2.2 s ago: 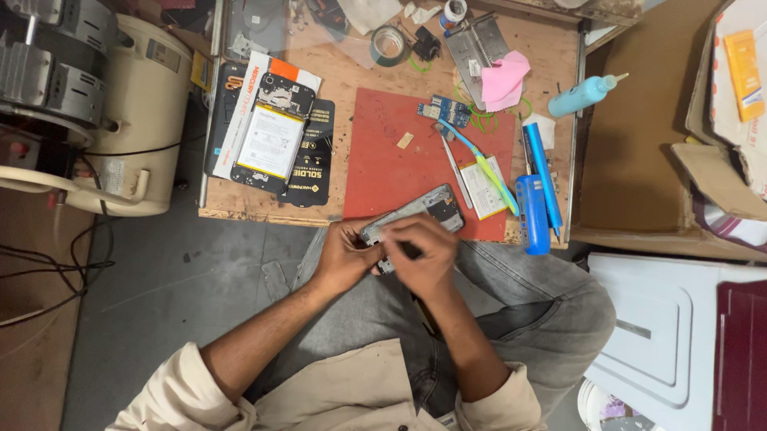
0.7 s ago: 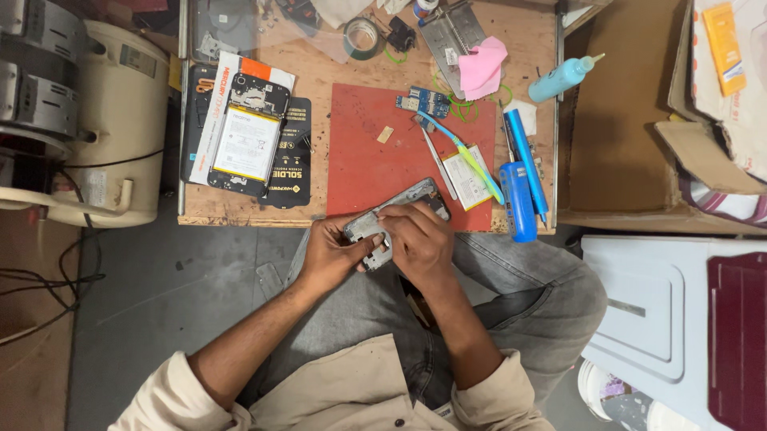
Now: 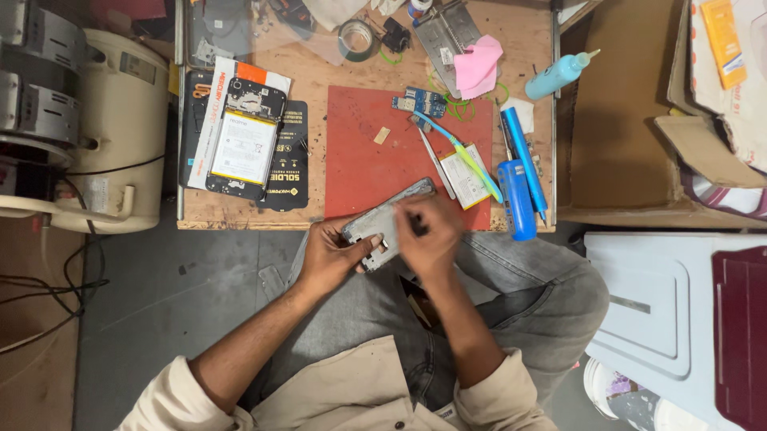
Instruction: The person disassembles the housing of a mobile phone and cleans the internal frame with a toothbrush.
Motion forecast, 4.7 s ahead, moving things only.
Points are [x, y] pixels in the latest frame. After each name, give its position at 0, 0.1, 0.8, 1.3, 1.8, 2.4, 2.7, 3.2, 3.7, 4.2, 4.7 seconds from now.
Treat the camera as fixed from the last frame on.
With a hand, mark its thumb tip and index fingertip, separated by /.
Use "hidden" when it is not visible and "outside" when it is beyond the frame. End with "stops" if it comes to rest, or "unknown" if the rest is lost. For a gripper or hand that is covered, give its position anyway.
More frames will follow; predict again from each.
right hand: [399, 205]/[405, 208] [409, 201]/[413, 201] [435, 181]/[442, 181] [420, 195]/[424, 194] [439, 183]/[441, 184] [432, 181]/[436, 178] [432, 174]/[438, 173] [417, 190]/[422, 188] [416, 191]/[423, 192] [436, 182]/[444, 185] [423, 199]/[426, 201]

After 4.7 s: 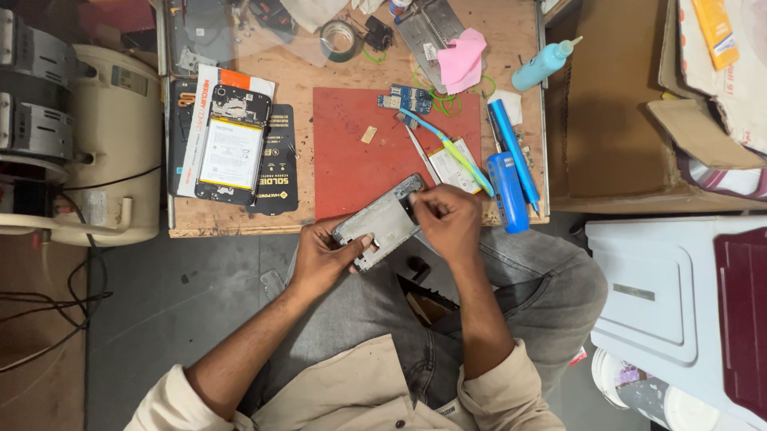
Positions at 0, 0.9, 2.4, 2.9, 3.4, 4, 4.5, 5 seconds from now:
small thin metal blade: hidden hidden [386, 205] [398, 199] [375, 219] [389, 210] [400, 203] [375, 219]
right hand: [415, 197]/[418, 199] [421, 201]/[424, 205] [390, 213]/[395, 217] [403, 207]/[405, 212] [381, 228]/[389, 233] [392, 221]/[397, 226] [404, 212]/[408, 217] [377, 229]/[386, 237]

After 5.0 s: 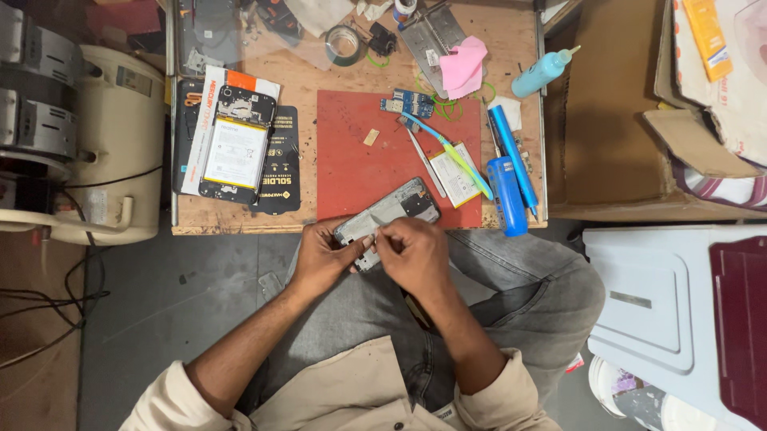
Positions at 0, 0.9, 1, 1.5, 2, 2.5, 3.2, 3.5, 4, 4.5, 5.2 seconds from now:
small thin metal blade: [376, 221] [376, 215] [376, 215] [400, 197] hidden hidden [363, 223] [365, 223] [381, 215] stops
right hand: [379, 231]/[387, 239] [397, 212]/[401, 218] [380, 226]/[385, 228] [405, 205]/[408, 210] [395, 213]/[395, 213] [390, 222]/[390, 223] [368, 235]/[374, 237] [370, 232]/[376, 236] [385, 224]/[385, 225] [387, 218]/[391, 226] [374, 238]/[373, 240]

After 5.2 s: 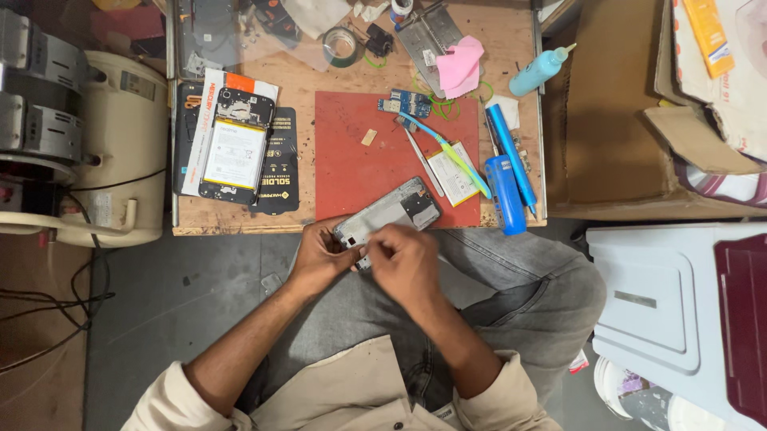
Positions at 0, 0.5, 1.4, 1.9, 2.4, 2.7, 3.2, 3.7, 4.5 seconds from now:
gray metal phone frame: [386, 221] [386, 221] [379, 214] [378, 184] [397, 161] [407, 171] [424, 177] [426, 169] [396, 196]
left hand: [366, 248]/[369, 232] [367, 248]/[369, 232] [361, 239]/[366, 225] [364, 226]/[362, 207] [320, 210]/[318, 188] [317, 209]/[316, 190] [324, 214]/[318, 191] [331, 214]/[322, 191] [363, 233]/[364, 224]
right hand: [374, 239]/[373, 240] [385, 222]/[389, 230] [426, 203]/[423, 193] [388, 205]/[381, 204] [407, 187]/[414, 180] [411, 188]/[417, 182] [417, 193]/[426, 190] [419, 196]/[420, 187] [454, 187]/[454, 171]

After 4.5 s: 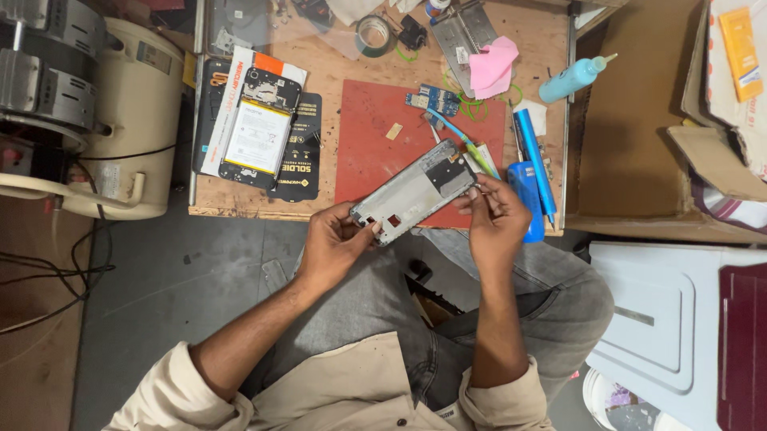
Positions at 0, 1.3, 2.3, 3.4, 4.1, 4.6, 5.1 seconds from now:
left hand: [377, 226]/[378, 217] [376, 230]/[377, 209] [375, 233]/[376, 214] [377, 231]/[379, 225] [381, 235]/[380, 224] [382, 241]/[380, 223] [383, 243]/[379, 227]
right hand: [473, 188]/[474, 171] [418, 198]/[417, 192] [401, 205]/[399, 201] [400, 211]/[398, 204] [388, 218]/[388, 211] [386, 223]/[385, 217] [386, 223]/[386, 217]

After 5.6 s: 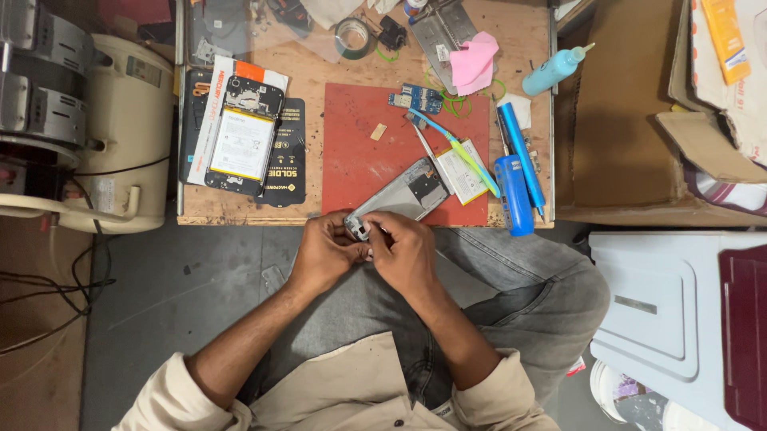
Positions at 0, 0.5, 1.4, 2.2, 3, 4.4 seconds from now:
right hand: [375, 220]/[373, 212] [372, 218]/[371, 211] [377, 214]/[375, 209] [378, 214]/[378, 210] [386, 212]/[386, 206] [387, 207]/[385, 200]

